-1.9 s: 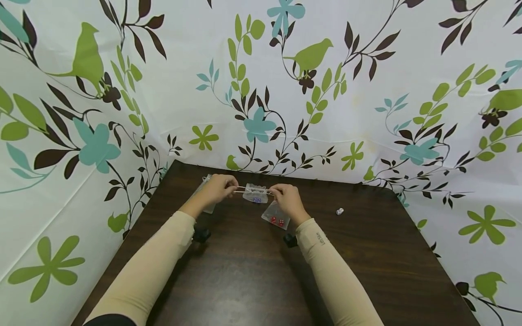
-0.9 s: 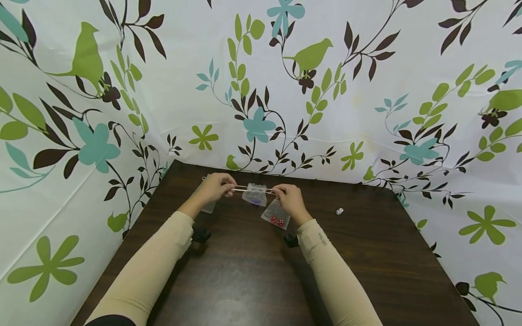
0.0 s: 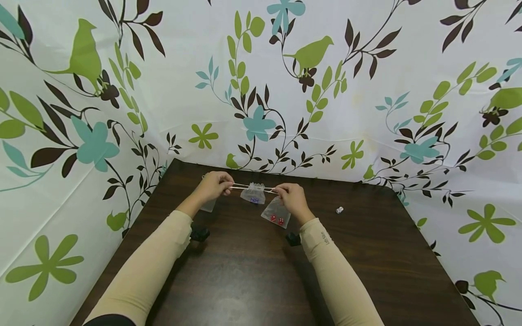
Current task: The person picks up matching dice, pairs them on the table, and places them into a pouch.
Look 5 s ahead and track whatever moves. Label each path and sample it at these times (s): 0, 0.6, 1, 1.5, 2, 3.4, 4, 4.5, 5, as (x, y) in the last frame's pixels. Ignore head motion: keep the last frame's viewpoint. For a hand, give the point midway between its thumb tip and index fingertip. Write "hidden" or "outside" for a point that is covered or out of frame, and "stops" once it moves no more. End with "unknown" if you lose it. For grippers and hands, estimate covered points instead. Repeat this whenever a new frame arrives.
sheer pouch with blue dice: (254, 194) (252, 194) (252, 194) (251, 194) (250, 195) (251, 195) (246, 202) (245, 210) (245, 217)
left hand: (228, 186) (227, 186) (226, 187) (226, 186) (225, 187) (223, 186) (227, 179) (249, 186) (254, 193)
right hand: (273, 190) (272, 191) (273, 191) (275, 191) (275, 191) (279, 192) (275, 188) (257, 187) (253, 185)

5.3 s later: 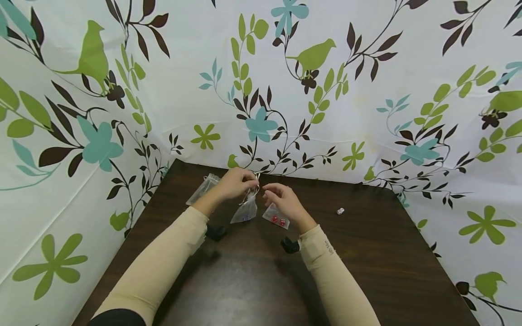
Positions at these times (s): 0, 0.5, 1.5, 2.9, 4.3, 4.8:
sheer pouch with blue dice: (245, 210) (245, 204) stops
sheer white drawstring pouch: (202, 190) (202, 190) (202, 190) (217, 193) (235, 192) (237, 195)
left hand: (255, 185) (253, 179) (253, 176) (198, 182) (224, 185) (231, 190)
right hand: (262, 191) (262, 209) (241, 219) (241, 218) (243, 206) (243, 199)

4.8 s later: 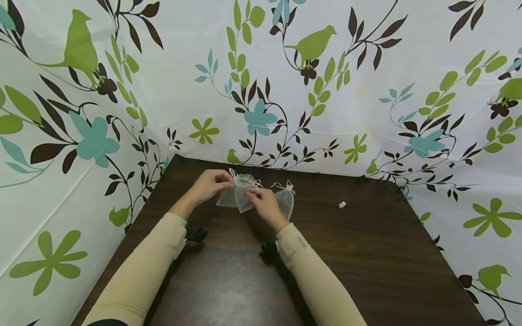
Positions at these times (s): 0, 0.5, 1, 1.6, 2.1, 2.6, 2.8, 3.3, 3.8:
sheer white drawstring pouch: (228, 192) (230, 187) (233, 186) (237, 186) (240, 186) (241, 185) (238, 186) (238, 186) (232, 184)
left hand: (230, 186) (230, 186) (232, 181) (242, 185) (239, 188) (237, 188) (235, 189) (230, 188) (222, 184)
right hand: (242, 194) (244, 191) (249, 191) (249, 193) (251, 194) (250, 194) (249, 194) (257, 189) (318, 187)

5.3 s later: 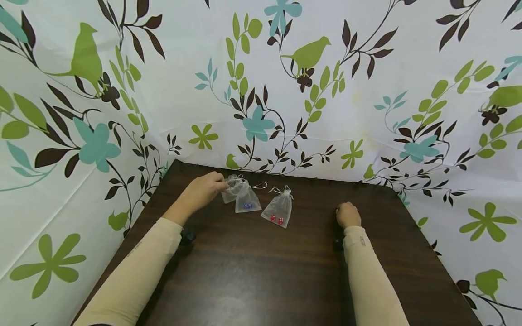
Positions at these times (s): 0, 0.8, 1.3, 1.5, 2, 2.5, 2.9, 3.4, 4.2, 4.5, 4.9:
pair of white dice: (337, 211) (338, 214) (334, 211) (333, 209) (330, 207) (321, 201) (317, 200) (314, 198) (307, 195) (303, 194) (300, 193)
right hand: (338, 213) (340, 219) (334, 215) (332, 214) (328, 211) (319, 203) (316, 202) (313, 200) (304, 197) (299, 195) (295, 194)

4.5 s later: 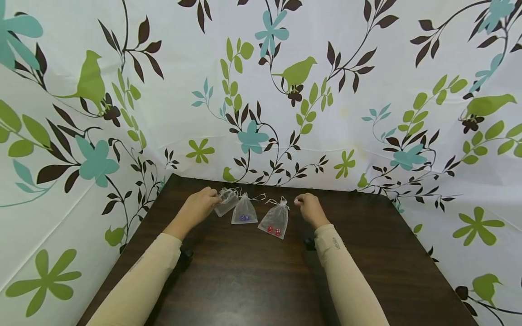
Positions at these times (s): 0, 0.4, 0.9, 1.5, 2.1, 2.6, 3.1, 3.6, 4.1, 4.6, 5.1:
pair of white dice: (297, 202) (294, 201) (289, 202) (285, 202) (280, 203) (277, 204) (272, 206) (270, 205) (269, 206) (268, 206) (264, 208)
right hand: (295, 204) (291, 203) (287, 202) (281, 202) (276, 205) (273, 206) (268, 210) (265, 208) (264, 209) (263, 209) (260, 211)

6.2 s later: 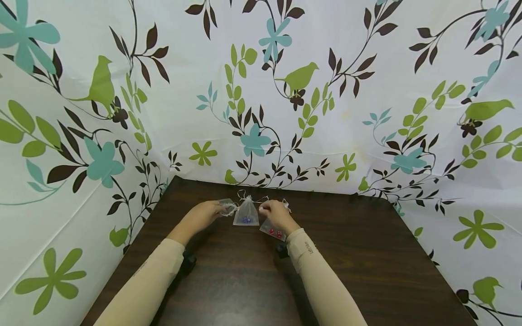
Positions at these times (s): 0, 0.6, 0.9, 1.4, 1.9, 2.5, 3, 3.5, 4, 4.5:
sheer white drawstring pouch: (227, 207) (227, 208) (227, 208) (227, 208) (227, 209) (229, 209) (230, 209) (229, 209) (229, 211) (236, 216)
pair of white dice: (261, 209) (258, 210) (257, 210) (253, 211) (251, 211) (249, 211) (245, 211) (239, 215) stops
left hand: (219, 217) (218, 219) (219, 219) (219, 220) (220, 220) (223, 221) (224, 222) (224, 223) (226, 224) (229, 226)
right hand: (257, 212) (254, 213) (252, 213) (247, 214) (246, 213) (244, 213) (240, 215) (233, 217) stops

